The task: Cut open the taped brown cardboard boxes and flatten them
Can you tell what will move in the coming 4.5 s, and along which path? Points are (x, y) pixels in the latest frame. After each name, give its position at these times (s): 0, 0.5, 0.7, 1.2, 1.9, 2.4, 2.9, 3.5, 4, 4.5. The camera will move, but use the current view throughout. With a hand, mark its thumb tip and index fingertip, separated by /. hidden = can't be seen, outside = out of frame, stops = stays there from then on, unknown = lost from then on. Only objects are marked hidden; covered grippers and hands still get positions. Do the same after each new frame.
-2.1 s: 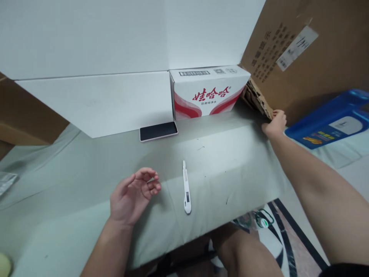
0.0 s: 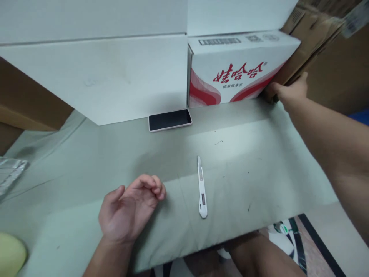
brown cardboard box with tape: (308, 50) (300, 99) stops
brown cardboard box with tape: (29, 100) (29, 100) (29, 100) (29, 99) (143, 213) (164, 213) (164, 212) (155, 173) (183, 158) (167, 177)
left hand: (119, 188)/(150, 189) (17, 252)/(65, 237) outside outside unknown
right hand: (268, 84)/(288, 76) (246, 155)/(234, 137) (139, 192)/(133, 173) outside unknown

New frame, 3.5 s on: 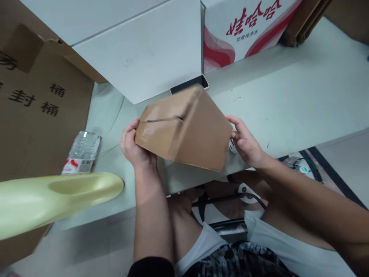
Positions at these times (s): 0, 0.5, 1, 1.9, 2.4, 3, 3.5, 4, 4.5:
brown cardboard box with tape: (184, 129) (205, 113) (196, 125) (180, 132) (190, 123) stops
white utility knife: (232, 146) hidden hidden (227, 131) (238, 128) (259, 178) (241, 178) (246, 172) (258, 180)
left hand: (136, 128)/(137, 123) (188, 132)/(190, 149) (147, 131)/(143, 117) (159, 132)/(160, 124) (173, 132)/(181, 132) (191, 135)/(193, 132) (185, 137)/(192, 134) stops
right hand: (239, 142)/(221, 118) (244, 137)/(226, 120) (232, 154)/(216, 134) (228, 136)/(220, 121) (237, 129)/(228, 118) (233, 172)/(217, 158) (216, 162)/(207, 154) (221, 157)/(209, 155) (225, 159)/(212, 156)

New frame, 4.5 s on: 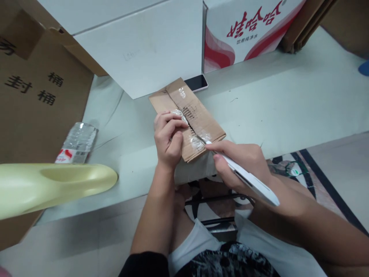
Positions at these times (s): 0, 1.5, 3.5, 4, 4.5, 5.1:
brown cardboard box with tape: (187, 119) (188, 121) (206, 156) (199, 160) (202, 159) (191, 133)
white utility knife: (245, 175) (269, 140) hidden hidden hidden hidden
left hand: (179, 132)/(187, 130) (179, 131)/(186, 127) (154, 127)/(151, 125) unknown
right hand: (215, 154)/(203, 151) (256, 131)/(242, 125) (265, 156)/(233, 159) (284, 125)/(250, 139) (280, 113)/(255, 119) (222, 134)/(222, 112)

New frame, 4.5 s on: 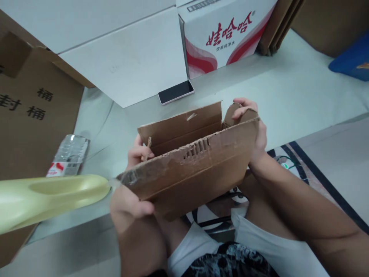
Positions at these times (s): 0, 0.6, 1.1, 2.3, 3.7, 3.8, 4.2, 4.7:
brown cardboard box with tape: (193, 162) (173, 139) (175, 138) (167, 144) (301, 15) stops
right hand: (250, 115)/(233, 121) (207, 136)/(206, 116) (220, 123)/(222, 112) (236, 114)/(236, 106) unknown

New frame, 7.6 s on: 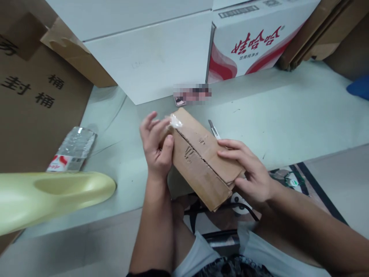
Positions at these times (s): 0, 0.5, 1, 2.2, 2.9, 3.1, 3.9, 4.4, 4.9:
brown cardboard box with tape: (203, 160) (182, 142) (204, 136) (199, 122) (202, 122) (201, 122) (189, 123) (182, 125) (203, 123)
white utility knife: (215, 132) hidden hidden (285, 155) (238, 158) (250, 164) (297, 142) (241, 133) (241, 133)
right hand: (233, 177)/(217, 156) (235, 169)/(210, 151) (240, 168)/(222, 151) (273, 168)/(285, 177) (244, 176)/(247, 191) (250, 175)/(256, 193) (287, 167)/(288, 174) (220, 158)/(214, 142) (236, 150)/(243, 115)

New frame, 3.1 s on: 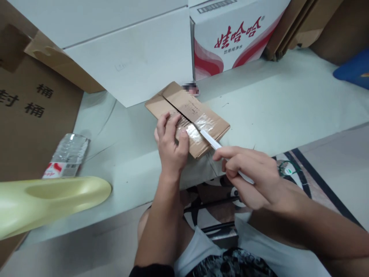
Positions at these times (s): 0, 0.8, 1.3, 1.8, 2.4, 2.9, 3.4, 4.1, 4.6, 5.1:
brown cardboard box with tape: (187, 119) (180, 121) (171, 124) (192, 120) (190, 122) (192, 130) (182, 131) (172, 119) outside hidden
white utility knife: (225, 155) (270, 130) (229, 128) stops
left hand: (184, 130)/(183, 116) (170, 131)/(166, 118) (162, 134)/(147, 124) (170, 138)/(165, 121) (182, 140)/(168, 135) (163, 136)/(159, 135) unknown
right hand: (230, 167)/(233, 182) (265, 156)/(265, 162) (211, 153)/(205, 138) (220, 144)/(227, 109) (224, 136)/(223, 119) (236, 124)/(228, 121) (242, 119)/(245, 108) (233, 140)/(234, 147) outside unknown

